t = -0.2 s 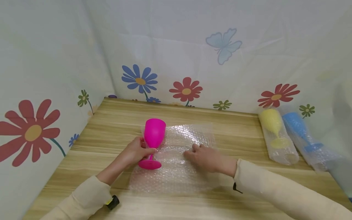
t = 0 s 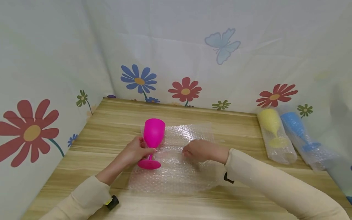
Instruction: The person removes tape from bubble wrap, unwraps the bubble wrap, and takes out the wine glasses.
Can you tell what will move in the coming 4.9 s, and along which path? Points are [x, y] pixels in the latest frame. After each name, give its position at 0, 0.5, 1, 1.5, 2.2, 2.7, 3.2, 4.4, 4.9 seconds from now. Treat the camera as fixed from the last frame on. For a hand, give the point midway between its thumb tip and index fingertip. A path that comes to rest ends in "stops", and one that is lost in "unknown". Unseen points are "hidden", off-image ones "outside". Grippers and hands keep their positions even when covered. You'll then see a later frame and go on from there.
pink plastic wine glass: [153, 141] [153, 141] [153, 141] [153, 142] [156, 142] [158, 142] [163, 142] [163, 168] [167, 165]
clear bubble wrap sheet: [175, 160] [173, 161] [171, 160] [170, 161] [169, 160] [171, 160] [172, 160] [181, 160] [182, 159]
left hand: [148, 146] [148, 145] [148, 145] [147, 144] [139, 146] [140, 152] [144, 155] stops
right hand: [181, 154] [171, 152] [159, 139] [151, 137] [152, 135] [154, 135] [160, 134] [160, 163] [162, 161]

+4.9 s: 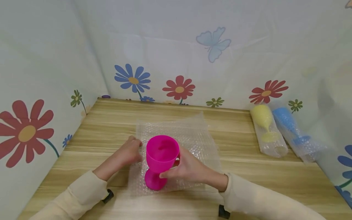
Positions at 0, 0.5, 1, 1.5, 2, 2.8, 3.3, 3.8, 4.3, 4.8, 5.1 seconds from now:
pink plastic wine glass: [161, 161] [182, 137] [201, 115] [214, 105] [226, 100] [242, 99] [240, 102] stops
clear bubble wrap sheet: [177, 156] [171, 156] [174, 157] [175, 156] [175, 156] [175, 155] [175, 156] [175, 156] [162, 148] [145, 133] [137, 129]
left hand: [138, 152] [139, 153] [138, 154] [138, 151] [139, 151] [138, 151] [138, 151] [138, 151] [130, 140] [115, 129] [106, 125]
right hand: [156, 157] [177, 134] [195, 114] [206, 103] [218, 97] [235, 95] [234, 98] stops

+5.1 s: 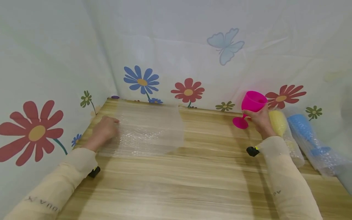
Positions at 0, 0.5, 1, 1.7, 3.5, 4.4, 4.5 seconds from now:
yellow wine glass in bubble wrap: [285, 135] [285, 135] [285, 135] [285, 135] [281, 145] [253, 164] [248, 165]
right hand: [245, 105] [244, 105] [245, 105] [244, 105] [274, 137] [244, 153] [238, 154]

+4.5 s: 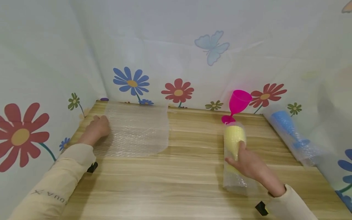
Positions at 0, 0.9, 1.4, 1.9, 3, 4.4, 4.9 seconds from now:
yellow wine glass in bubble wrap: [235, 157] [222, 154] [218, 154] [213, 153] [208, 151] stops
left hand: [104, 124] [119, 114] [145, 130] [178, 157] [198, 156] [197, 154] [198, 152]
right hand: [227, 150] [207, 151] [204, 151] [205, 152] [198, 153] [209, 158] [208, 153]

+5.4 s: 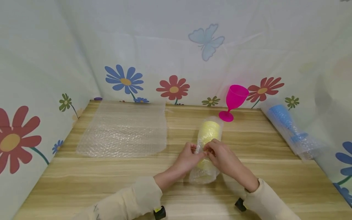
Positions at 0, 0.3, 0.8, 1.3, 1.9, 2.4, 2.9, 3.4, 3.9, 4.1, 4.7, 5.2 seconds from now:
yellow wine glass in bubble wrap: [207, 150] [208, 152] [207, 152] [206, 152] [204, 152] [201, 152] stops
left hand: [198, 149] [199, 151] [200, 153] [199, 153] [193, 150] [197, 151] [191, 153] stops
right hand: [202, 151] [202, 150] [199, 149] [200, 151] [206, 147] [208, 147] [220, 144] [225, 142] [222, 146] [218, 148] [212, 148] [210, 135]

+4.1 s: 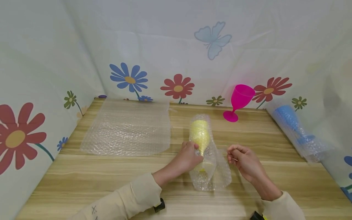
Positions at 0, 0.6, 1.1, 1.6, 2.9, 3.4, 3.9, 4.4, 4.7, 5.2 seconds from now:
yellow wine glass in bubble wrap: [203, 152] [204, 152] [204, 152] [205, 152] [210, 153] [211, 153] stops
left hand: [195, 153] [196, 153] [197, 153] [200, 149] [200, 131] [201, 132] [203, 132] stops
right hand: [223, 148] [216, 148] [215, 136] [210, 136] [209, 129] [207, 128] [209, 127] [213, 125] [209, 126] [215, 127]

